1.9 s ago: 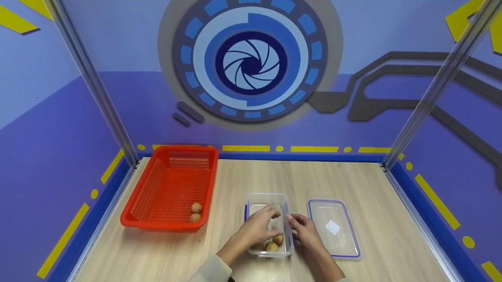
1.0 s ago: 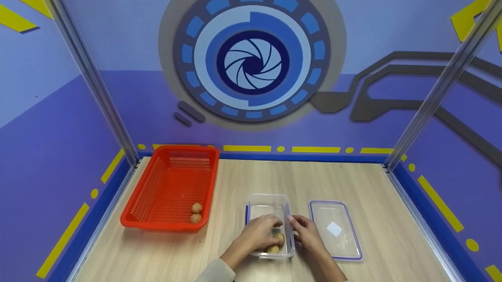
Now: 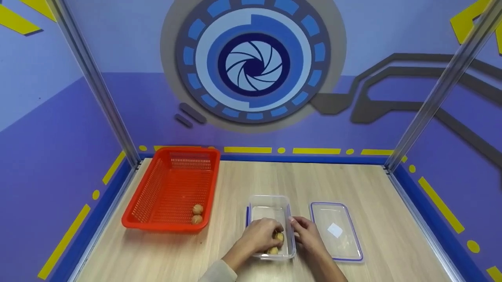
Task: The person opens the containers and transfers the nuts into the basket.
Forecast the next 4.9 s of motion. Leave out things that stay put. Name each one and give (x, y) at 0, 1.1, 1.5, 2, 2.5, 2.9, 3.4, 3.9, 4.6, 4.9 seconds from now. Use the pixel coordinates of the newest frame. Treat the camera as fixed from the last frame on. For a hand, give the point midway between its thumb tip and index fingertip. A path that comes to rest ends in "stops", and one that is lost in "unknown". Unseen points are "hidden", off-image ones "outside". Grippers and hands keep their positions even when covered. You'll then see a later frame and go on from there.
light brown walnut: (279, 237) (250, 205) (216, 192) (200, 194) (201, 198) (201, 199) (197, 202) (193, 206) stops
left hand: (285, 240) (256, 207) (222, 194) (205, 196) (205, 199) (206, 200) (206, 196) (233, 197) (265, 219) (274, 232)

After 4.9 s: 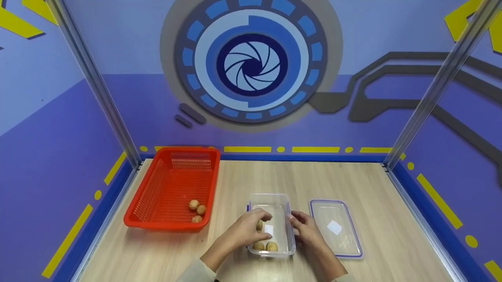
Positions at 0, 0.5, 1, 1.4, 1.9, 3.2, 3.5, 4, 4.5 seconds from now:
light brown walnut: (272, 247) (272, 247) (272, 245) (272, 245) (271, 230) (199, 195) (197, 194) (198, 196) (202, 203)
left hand: (274, 230) (278, 244) (277, 248) (278, 247) (278, 231) (203, 195) stops

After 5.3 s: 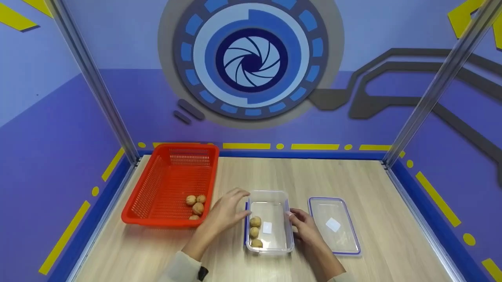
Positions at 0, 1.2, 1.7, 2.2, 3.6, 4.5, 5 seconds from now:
light brown walnut: (255, 222) (255, 222) (255, 222) (257, 222) (254, 201) (210, 187) (193, 190)
left hand: (253, 205) (264, 216) (264, 220) (262, 222) (261, 203) (217, 189) (199, 192)

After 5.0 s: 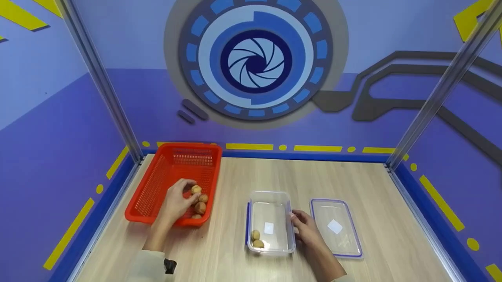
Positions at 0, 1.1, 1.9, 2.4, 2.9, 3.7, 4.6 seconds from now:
left hand: (202, 191) (204, 197) (204, 197) (216, 190) (250, 206) (269, 237) (266, 245)

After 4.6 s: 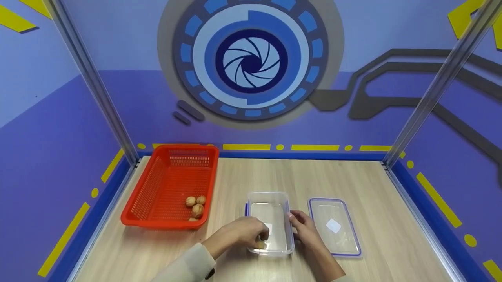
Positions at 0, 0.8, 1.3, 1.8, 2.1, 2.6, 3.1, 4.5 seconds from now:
light brown walnut: (260, 244) (258, 217) (229, 197) (207, 190) (194, 191) (191, 196) (193, 198) (188, 195)
left hand: (265, 246) (263, 220) (235, 199) (212, 192) (200, 192) (196, 196) (198, 199) (249, 210)

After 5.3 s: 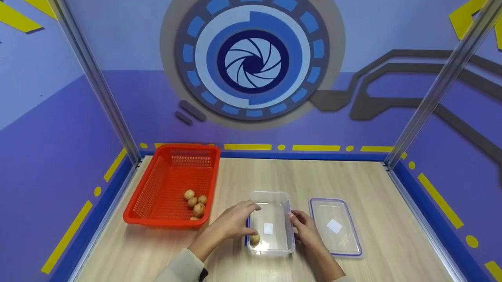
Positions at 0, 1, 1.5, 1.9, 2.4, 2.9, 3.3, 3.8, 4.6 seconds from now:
light brown walnut: (255, 239) (255, 239) (256, 238) (257, 237) (259, 232) (251, 215) (238, 204) (212, 189) (195, 195)
left hand: (262, 223) (262, 238) (260, 240) (259, 240) (264, 232) (257, 218) (245, 205) (217, 192) (201, 195)

